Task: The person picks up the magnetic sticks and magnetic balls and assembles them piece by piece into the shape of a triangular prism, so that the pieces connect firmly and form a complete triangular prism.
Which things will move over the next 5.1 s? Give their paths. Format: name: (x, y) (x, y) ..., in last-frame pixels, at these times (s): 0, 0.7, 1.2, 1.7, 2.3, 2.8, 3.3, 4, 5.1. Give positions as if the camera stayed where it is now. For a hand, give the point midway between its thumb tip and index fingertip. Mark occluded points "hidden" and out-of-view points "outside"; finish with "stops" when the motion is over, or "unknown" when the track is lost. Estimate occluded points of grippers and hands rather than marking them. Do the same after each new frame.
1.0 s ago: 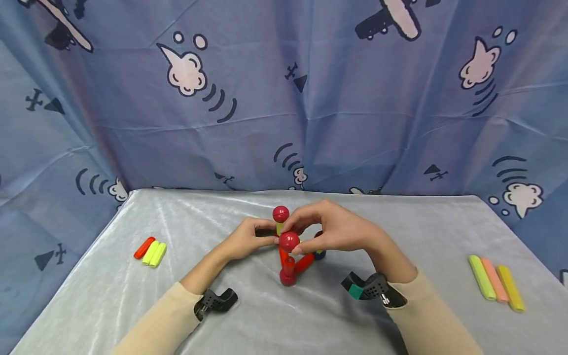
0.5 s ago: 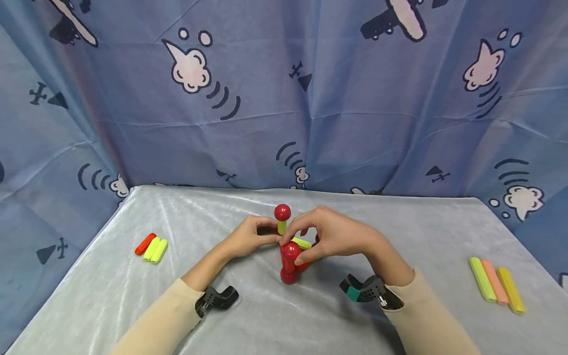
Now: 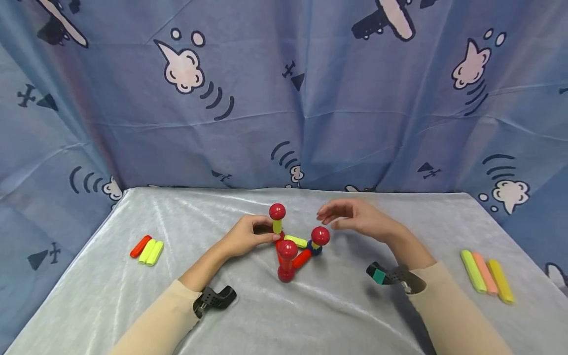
short neon yellow stick: (155, 252) (155, 252) (155, 252) (155, 247) (168, 239) (270, 201) (297, 206) (300, 215) (299, 213)
left hand: (290, 233) (289, 233) (278, 234) (171, 244) (183, 238) (282, 204) (311, 208) (310, 215) (169, 246)
right hand: (331, 220) (319, 239) stops

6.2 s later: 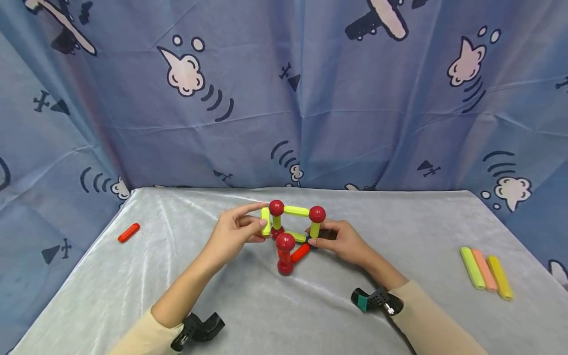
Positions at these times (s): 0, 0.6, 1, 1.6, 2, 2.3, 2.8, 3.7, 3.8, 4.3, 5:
red magnetic ball: (285, 243) (285, 243) (285, 243) (288, 242) (278, 240) (269, 238) (269, 241) (280, 237) (277, 231) (268, 223) (259, 214)
magnetic stick and ball structure: (293, 239) (293, 239) (293, 239) (293, 239) (297, 238) (294, 237) (294, 236) (295, 235) (295, 230) (290, 226) (284, 227)
short neon yellow stick: (265, 221) (276, 224) (277, 222) (285, 223) (292, 217) (280, 220) (274, 222) (280, 216) (281, 211) (277, 207) (276, 205)
left hand: (279, 214) (287, 217) (288, 216) (307, 219) (310, 228) (297, 230) (292, 231) (299, 235) (294, 227) (283, 230) (276, 231)
right hand: (318, 239) (317, 239) (317, 238) (318, 239) (318, 238) (317, 238) (318, 238) (319, 240) (319, 240) (312, 240) (305, 252)

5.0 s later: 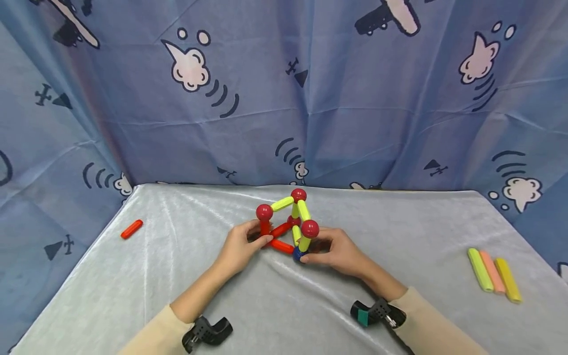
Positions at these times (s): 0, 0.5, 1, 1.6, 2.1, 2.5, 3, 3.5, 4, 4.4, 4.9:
red magnetic ball: (264, 212) (264, 212) (264, 212) hidden hidden hidden hidden (266, 216) (279, 216) stops
short neon yellow stick: (304, 211) (303, 209) (303, 209) (303, 209) (303, 209) (303, 209) (303, 209) (303, 209) (305, 200) stops
short red stick: (131, 229) (143, 223) (153, 217) (272, 215) (287, 220) (289, 220) (288, 221) (286, 219) (299, 214) stops
long light green stick: (480, 269) (480, 269) (480, 269) (480, 269) (480, 269) (480, 269) (480, 269) (480, 269) (480, 269) (480, 269) (466, 264)
left hand: (280, 229) (171, 213) (176, 214) (286, 215) (301, 222) (302, 223) (301, 224) (293, 218) stops
right hand: (310, 251) (310, 249) (309, 250) (310, 246) (310, 246) (310, 246) (308, 247) (311, 246) (351, 230) (448, 239) (480, 263)

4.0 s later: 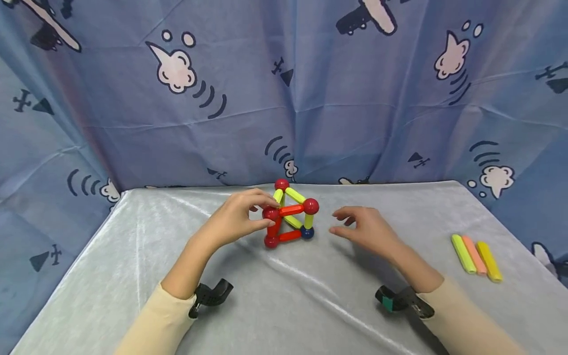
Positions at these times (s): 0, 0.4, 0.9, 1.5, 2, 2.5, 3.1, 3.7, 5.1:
red magnetic ball: (271, 213) (271, 214) (270, 213) (268, 210) (268, 211) (268, 211) (270, 212) (266, 210) (316, 215)
short neon yellow stick: (278, 196) (278, 196) (277, 196) (277, 196) (277, 196) (277, 196) (278, 196) (276, 195) (295, 211)
short red stick: (291, 209) (291, 209) (288, 210) (288, 210) (288, 210) (288, 210) (291, 209) (287, 209) (309, 200)
long light green stick: (463, 253) (463, 253) (449, 247) (313, 224) (289, 228) (290, 228) (290, 225) stops
right hand: (342, 223) (432, 226) (462, 247) (327, 227) (301, 232) unknown

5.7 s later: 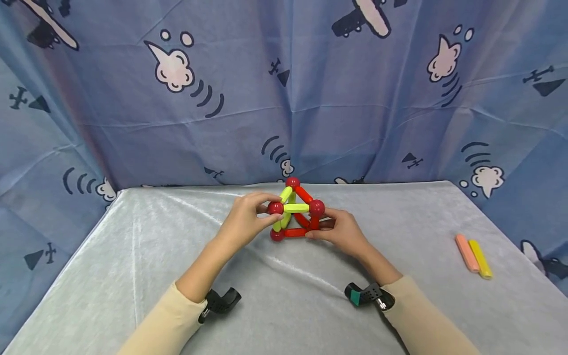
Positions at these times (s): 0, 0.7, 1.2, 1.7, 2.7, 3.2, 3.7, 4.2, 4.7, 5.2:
long peach stick: (467, 253) (467, 253) (464, 247) (461, 242) (323, 215) (298, 216) (295, 222) (293, 223) (298, 228) (297, 223)
right hand: (318, 224) (328, 225) (445, 227) (476, 240) (328, 211) (303, 215) (297, 219) (297, 221) (315, 203) (311, 209)

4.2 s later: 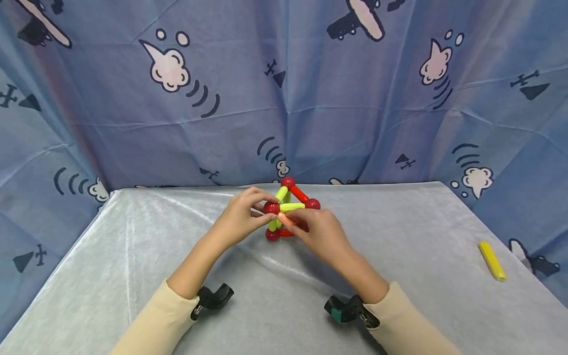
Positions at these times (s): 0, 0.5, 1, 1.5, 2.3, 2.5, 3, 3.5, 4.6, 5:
red magnetic ball: (312, 204) (312, 204) (310, 208) (314, 207) (312, 185) (302, 180) (288, 177) stops
short neon yellow stick: (280, 194) (280, 194) (280, 194) (280, 194) (289, 198) (291, 200) (300, 197) stops
short neon yellow stick: (292, 207) (292, 207) (292, 207) (292, 207) (308, 196) (306, 193) (303, 185) stops
short red stick: (300, 194) (300, 194) (300, 194) (300, 194) (294, 186) (288, 187) stops
long yellow stick: (492, 260) (492, 260) (492, 260) (492, 260) (492, 260) (492, 260) (492, 260) (492, 260) (487, 254) (446, 230)
left hand: (288, 211) (288, 210) (288, 211) (288, 211) (308, 221) (305, 215) (292, 202) (294, 203) stops
right hand: (292, 221) (310, 203) (306, 209) (313, 206) (324, 211) (322, 212) (325, 210) (351, 213) (501, 260) (458, 234)

